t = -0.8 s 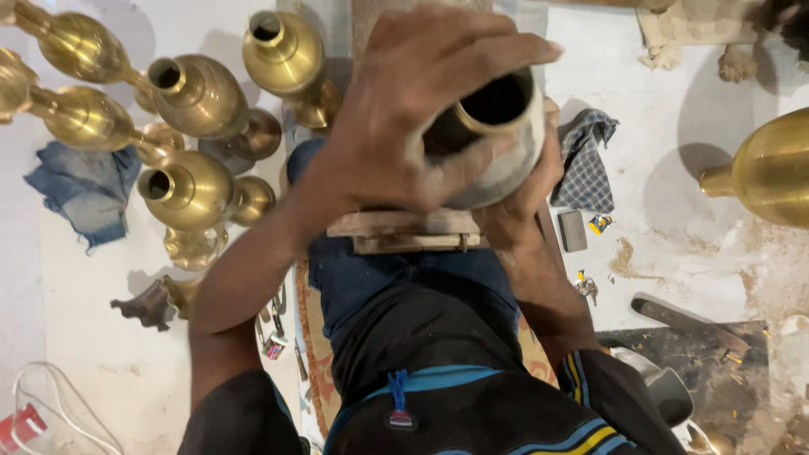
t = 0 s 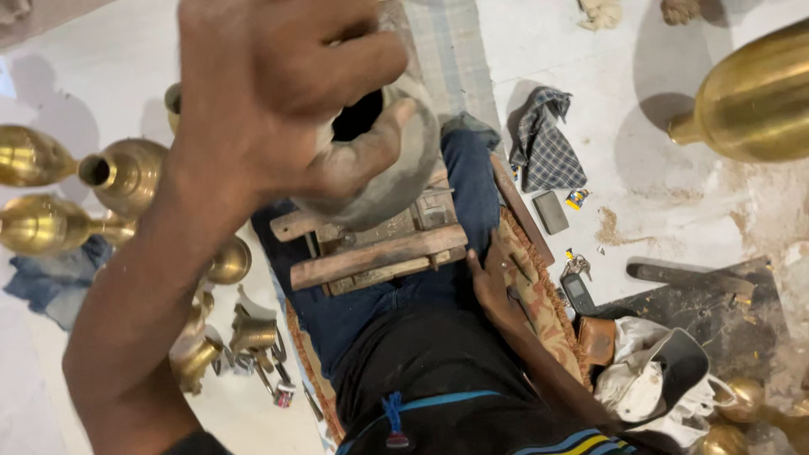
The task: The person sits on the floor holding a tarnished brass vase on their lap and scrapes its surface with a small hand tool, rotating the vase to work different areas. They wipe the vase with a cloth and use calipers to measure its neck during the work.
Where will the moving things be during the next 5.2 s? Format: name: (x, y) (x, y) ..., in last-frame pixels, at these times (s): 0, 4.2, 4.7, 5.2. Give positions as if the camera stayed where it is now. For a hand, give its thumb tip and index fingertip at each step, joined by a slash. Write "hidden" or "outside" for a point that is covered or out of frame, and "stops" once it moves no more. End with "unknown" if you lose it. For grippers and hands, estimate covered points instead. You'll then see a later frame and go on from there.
tarnished brass vase: (373, 158) (556, 250) (567, 214) (576, 221)
left hand: (382, 108)/(347, 80) (587, 247)/(590, 209) (576, 188)/(588, 161) unknown

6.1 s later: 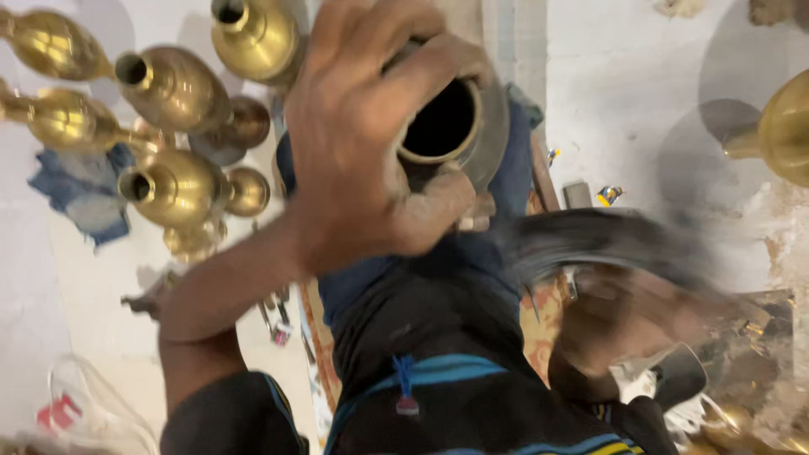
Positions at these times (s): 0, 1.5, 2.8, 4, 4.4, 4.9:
tarnished brass vase: (449, 139) (405, 150) (462, 73) (480, 94) (470, 111) (427, 167)
blue plaid cloth: (594, 246) (505, 183) (327, 82) (539, 162) (370, 159) (523, 153)
left hand: (450, 174)/(461, 78) (402, 235)/(347, 138) (445, 174)/(418, 110) (477, 172)/(432, 100) (458, 194)/(443, 122) (458, 175)/(440, 86)
right hand: (590, 280)/(615, 262) (415, 255)/(404, 247) (389, 240)/(375, 213) (430, 158)/(437, 129) (450, 117)/(456, 79) (423, 213)/(421, 175)

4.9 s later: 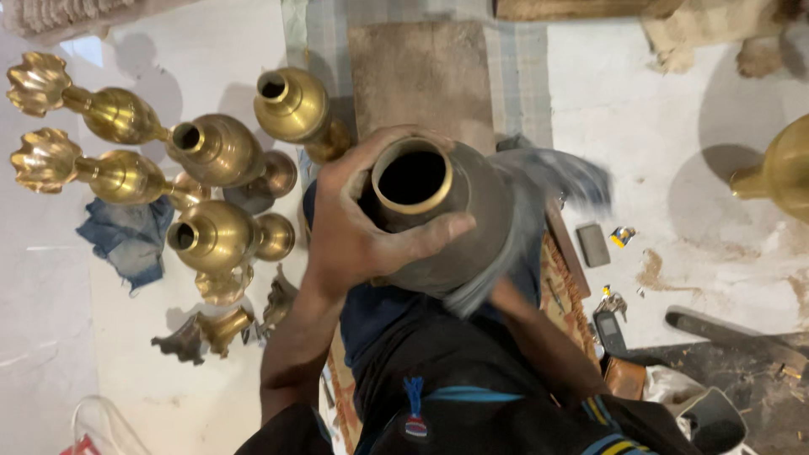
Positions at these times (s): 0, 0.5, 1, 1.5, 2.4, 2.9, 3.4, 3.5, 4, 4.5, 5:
tarnished brass vase: (436, 221) (349, 227) (352, 236) (375, 221) (375, 254) (377, 262) (321, 248) (339, 251) (414, 230) (409, 214) (400, 234)
blue plaid cloth: (531, 205) (456, 201) (479, 191) (538, 184) (496, 301) (546, 235) (758, 222) (734, 224) (657, 240) stops
left hand: (465, 236)/(446, 152) (288, 234)/(260, 191) (215, 224)/(219, 186) (248, 217)/(264, 167) (245, 260)/(251, 224) (254, 315)/(258, 283) (163, 282)/(166, 247) (197, 272)/(200, 239) (326, 237)/(324, 211) (324, 210)/(328, 188) (494, 214)/(492, 178)
right hand: (433, 263)/(432, 226) (419, 258)/(426, 213) (497, 218)/(475, 168) (500, 223)/(523, 162) (480, 254)/(506, 191) (534, 266)/(526, 231) (724, 217)/(759, 206) (700, 220)/(724, 217) (550, 282)/(567, 261) (584, 248)/(592, 237) (585, 207)/(584, 211)

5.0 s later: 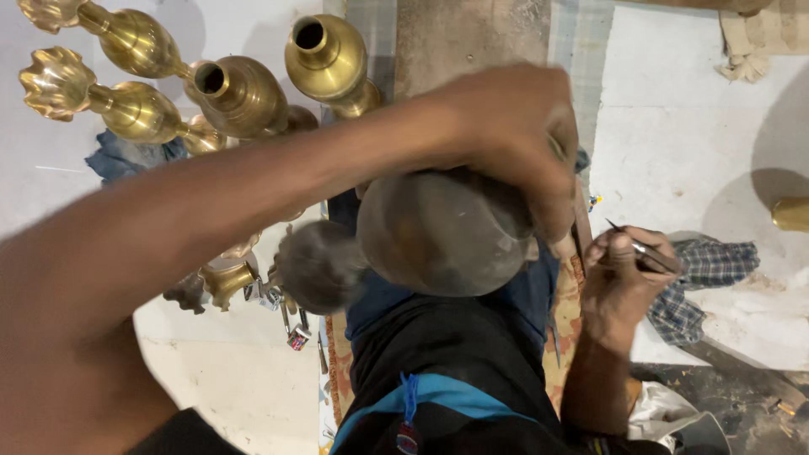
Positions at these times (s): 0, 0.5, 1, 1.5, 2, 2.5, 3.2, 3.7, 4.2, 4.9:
tarnished brass vase: (430, 234) (458, 233) (452, 200) (427, 215) (422, 216) (418, 216) (416, 217) (420, 219) stops
small pointed scraping tool: (645, 249) (627, 249) (609, 250) (591, 250) (573, 243) (558, 243) (559, 247) (561, 244) (560, 239) (560, 249)
left hand: (543, 232)/(544, 187) (520, 261)/(517, 233) (471, 199)/(473, 149) (287, 224)/(277, 175) (274, 213)/(297, 164) (299, 213)/(279, 195) (299, 215)/(251, 199) (273, 205)/(284, 175) (294, 207)/(294, 176) (288, 187)/(312, 169)
right hand: (631, 227)/(628, 231) (562, 228)/(582, 213) (538, 273)/(550, 255) (573, 246)/(578, 238) (549, 239)/(549, 230) (531, 236)/(538, 235) (533, 239)/(543, 238) (535, 238)/(548, 242) (534, 234)/(545, 237) (531, 242)/(545, 243)

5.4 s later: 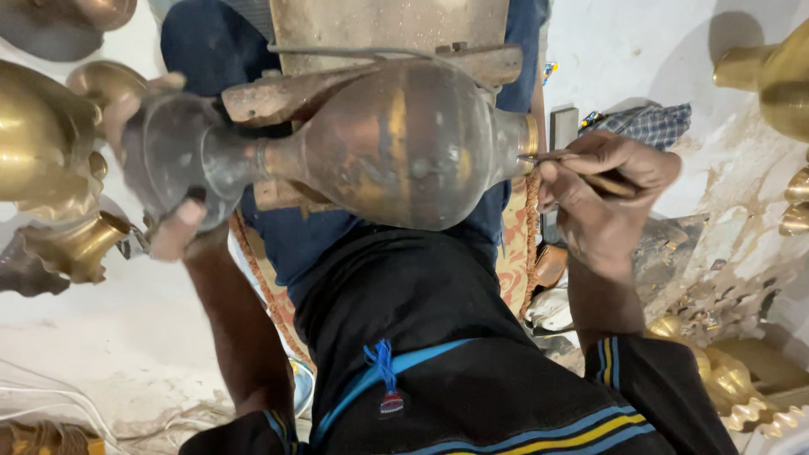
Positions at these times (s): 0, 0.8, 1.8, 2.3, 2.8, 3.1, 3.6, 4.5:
tarnished brass vase: (373, 145) (443, 133) (438, 126) (425, 126) (447, 121) (430, 124) (433, 123) (441, 127)
small pointed scraping tool: (582, 172) (639, 141) (649, 130) (634, 139) (633, 142) (634, 132) (629, 142) (634, 132)
left hand: (185, 191)/(132, 89) (261, 178)/(178, 85) (290, 205)/(120, 93) (277, 194)/(147, 86) (292, 160)/(269, 101) (267, 195)/(244, 205) (263, 183)/(181, 83) (313, 220)/(258, 194)
right hand: (556, 165)/(568, 172) (615, 133)/(628, 132) (626, 131)/(625, 124) (604, 139)/(615, 134) (613, 144)/(615, 136) (606, 132)/(612, 130) (610, 148)/(611, 136) (611, 128)/(615, 131)

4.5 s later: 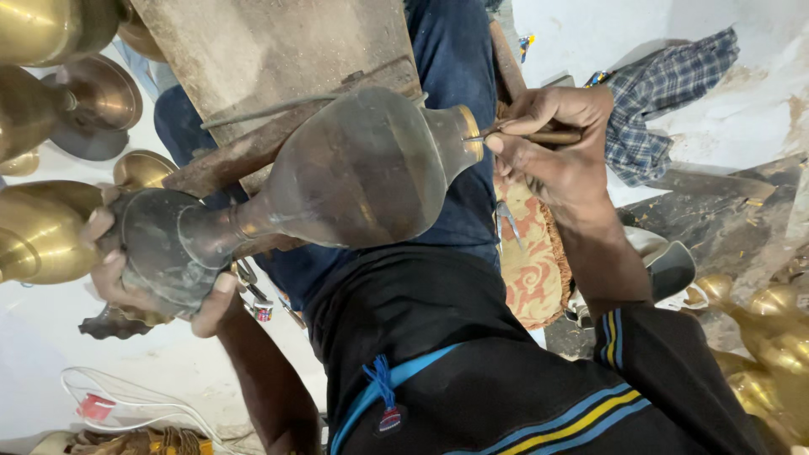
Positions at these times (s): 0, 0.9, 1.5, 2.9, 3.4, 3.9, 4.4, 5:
tarnished brass vase: (335, 174) (340, 173) (339, 173) (349, 175) stops
small pointed scraping tool: (528, 136) (531, 156) (527, 148) (526, 153) (530, 153) (530, 147) (531, 141) (532, 148)
left hand: (226, 279)/(162, 275) (218, 276)/(186, 274) (215, 290)/(83, 233) (212, 277)/(120, 213) (211, 274)/(140, 203) (232, 277)/(150, 244) (237, 271)/(144, 256) (228, 319)/(181, 289)
right hand: (502, 138)/(512, 139) (509, 160)/(516, 153) (499, 152)/(510, 145) (499, 159)/(522, 157) (500, 161)/(525, 161) (503, 155)/(527, 156) stops

